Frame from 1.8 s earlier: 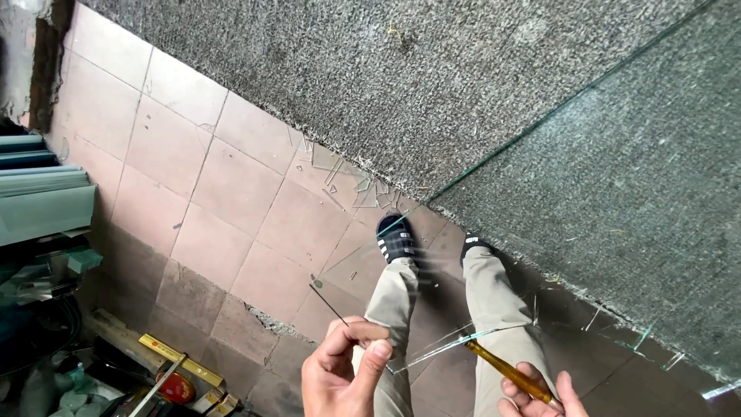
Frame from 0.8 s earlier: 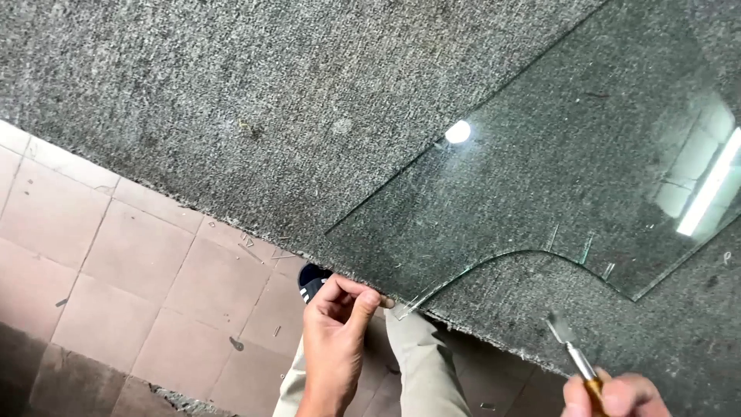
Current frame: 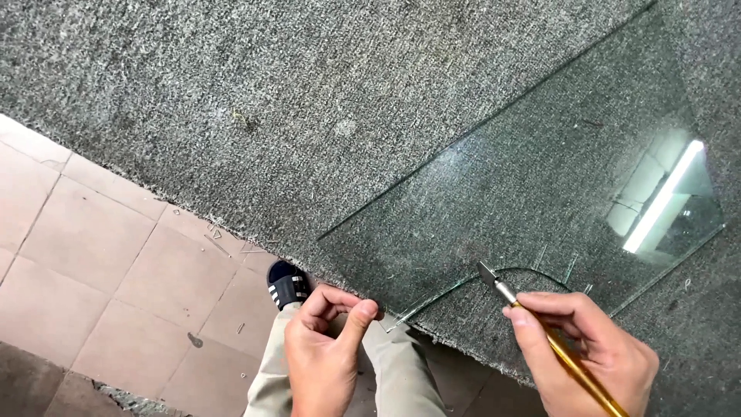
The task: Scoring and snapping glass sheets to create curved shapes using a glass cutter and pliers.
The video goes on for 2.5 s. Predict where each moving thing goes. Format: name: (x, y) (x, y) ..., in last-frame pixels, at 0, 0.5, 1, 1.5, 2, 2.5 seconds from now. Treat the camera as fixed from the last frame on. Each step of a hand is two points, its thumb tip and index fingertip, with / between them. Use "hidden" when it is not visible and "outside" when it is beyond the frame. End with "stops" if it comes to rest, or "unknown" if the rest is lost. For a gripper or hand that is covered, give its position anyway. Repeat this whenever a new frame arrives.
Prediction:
amber-handled glass cutter: (553, 343) (541, 332) (534, 328) (527, 341) (477, 358) (469, 354)
right hand: (512, 305)/(520, 301) (509, 299)/(514, 298) (509, 296)/(510, 306) (504, 318)/(504, 332) (469, 339)/(466, 350) (461, 330)/(455, 345)

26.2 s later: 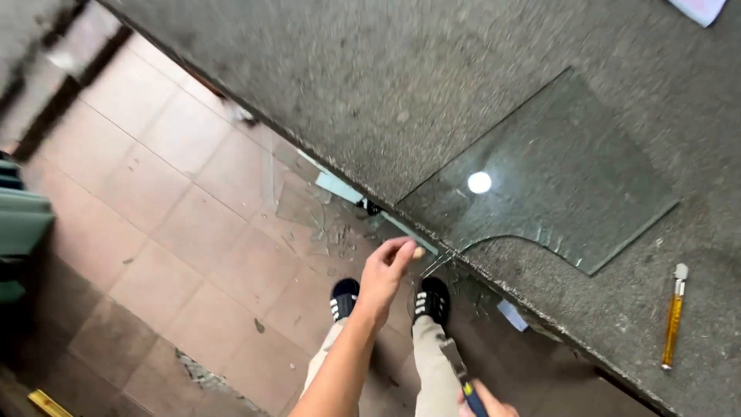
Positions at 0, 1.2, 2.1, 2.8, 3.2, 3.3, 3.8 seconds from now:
clear glass sheet with curved cutout: (538, 185) (480, 192) (490, 191) (494, 193) stops
blue and yellow handled pliers: (465, 382) (427, 324) (425, 324) (445, 321) (443, 318) (441, 322) (445, 330)
left hand: (407, 243)/(414, 244) (374, 250)/(379, 258) (375, 251)/(380, 261) (373, 259)/(379, 268) (372, 261)/(378, 269) (371, 260)/(377, 268) (368, 269)/(374, 274)
right hand: (466, 395)/(463, 393) (434, 345)/(424, 323) (432, 342)/(419, 326) (455, 344)/(444, 314) (454, 343)/(441, 321) (453, 342)/(442, 327) (453, 354)/(434, 337)

